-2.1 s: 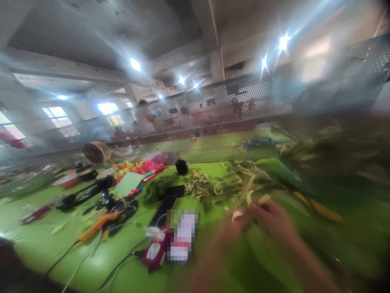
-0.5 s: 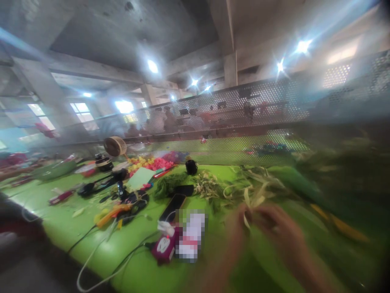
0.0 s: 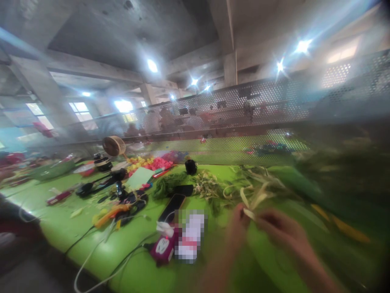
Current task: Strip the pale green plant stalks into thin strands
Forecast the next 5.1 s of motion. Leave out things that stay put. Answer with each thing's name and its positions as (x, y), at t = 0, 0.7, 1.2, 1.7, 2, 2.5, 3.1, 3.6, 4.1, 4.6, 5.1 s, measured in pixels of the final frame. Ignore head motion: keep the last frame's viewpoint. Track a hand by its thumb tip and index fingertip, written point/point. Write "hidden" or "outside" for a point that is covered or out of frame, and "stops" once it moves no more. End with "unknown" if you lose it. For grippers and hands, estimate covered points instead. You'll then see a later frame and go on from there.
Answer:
left hand: (253, 212)/(251, 217) (250, 210)/(249, 215) (261, 217)/(262, 220) (252, 209)/(253, 214) (249, 210)/(250, 216) (255, 221)/(257, 224) (256, 218)/(256, 225) (258, 219)/(261, 223) (258, 224)/(261, 226) (258, 228)/(255, 229) (257, 232)/(257, 228)
right hand: (260, 218)/(258, 219) (257, 224)/(250, 216) (260, 214)/(263, 216) (257, 216)/(258, 215) (255, 215)/(254, 215) (257, 218)/(256, 218) (261, 213)/(263, 214) (265, 213)/(267, 211) (261, 220)/(264, 219) (260, 219)/(259, 220) (260, 221)/(257, 224)

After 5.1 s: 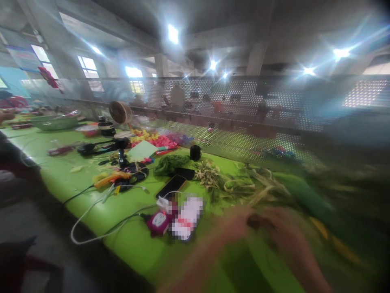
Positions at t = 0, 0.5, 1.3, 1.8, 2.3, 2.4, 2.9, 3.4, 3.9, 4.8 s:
left hand: (254, 229)/(255, 226) (254, 231)/(254, 231) (253, 235)/(254, 233) (256, 239)/(252, 235) unknown

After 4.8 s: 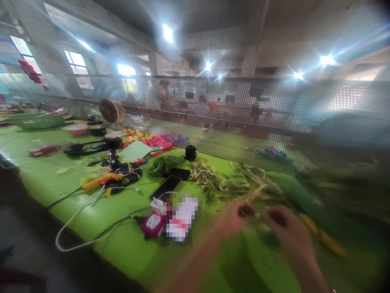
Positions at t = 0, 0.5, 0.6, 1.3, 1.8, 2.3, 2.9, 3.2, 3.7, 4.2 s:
left hand: (257, 222)/(255, 215) (257, 218)/(255, 214) (256, 220)/(256, 215) (255, 218)/(256, 214) (254, 220)/(256, 214) (250, 221)/(254, 216) (251, 218)/(252, 216) (254, 217)/(254, 212) (249, 205)/(251, 212) (249, 203)/(249, 210)
right hand: (265, 215)/(267, 215) (264, 215)/(264, 215) (264, 216)/(264, 215) (263, 217)/(261, 218) (260, 216)/(260, 217) (258, 216)/(259, 217) (260, 214)/(261, 213) (263, 214)/(262, 214) (258, 213)/(260, 211) (256, 216)/(259, 226)

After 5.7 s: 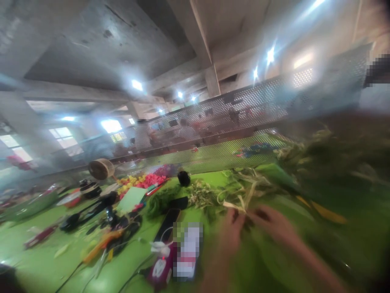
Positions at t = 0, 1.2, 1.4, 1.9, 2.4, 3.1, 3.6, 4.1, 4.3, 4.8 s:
pale green plant stalk: (245, 207) hidden hidden (236, 216) (227, 201) (239, 205) (234, 208) (241, 207) (241, 208) (245, 205)

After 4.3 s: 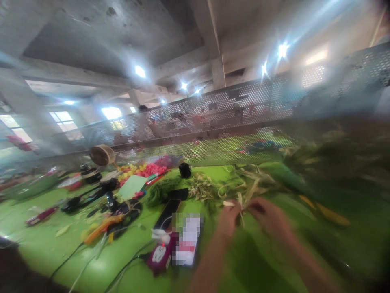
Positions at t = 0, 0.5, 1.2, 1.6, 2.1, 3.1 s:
pale green plant stalk: (244, 203) (248, 201) (251, 197) (252, 196) (245, 201) (243, 200)
left hand: (241, 204)/(242, 210) (249, 209)/(251, 215) (257, 222)/(255, 224) (267, 225)/(262, 227) (239, 204)/(242, 208) (239, 204)/(240, 211)
right hand: (249, 208)/(248, 210) (251, 205)/(250, 206) (245, 211)/(245, 213) (251, 204)/(251, 207) (247, 209)/(246, 208) (243, 212)/(243, 216)

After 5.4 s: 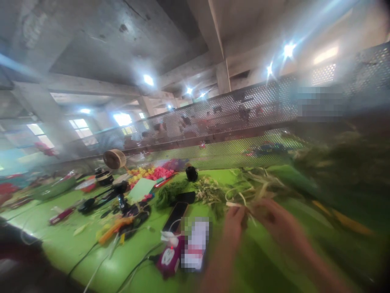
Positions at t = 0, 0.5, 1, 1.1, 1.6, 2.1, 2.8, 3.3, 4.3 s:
left hand: (247, 207)/(248, 212) (246, 207)/(246, 214) (253, 211)/(252, 218) (254, 211)/(254, 217) (250, 210)/(250, 215) (256, 219)/(255, 220) (252, 216)/(255, 218) (252, 222)/(257, 225) unknown
right hand: (256, 214)/(253, 210) (250, 218)/(250, 223) (255, 213)/(254, 213) (256, 210)/(257, 211) (256, 209)/(257, 208) (258, 209)/(252, 209) (255, 211)/(254, 209) (253, 219)/(249, 220) (259, 219)/(255, 219)

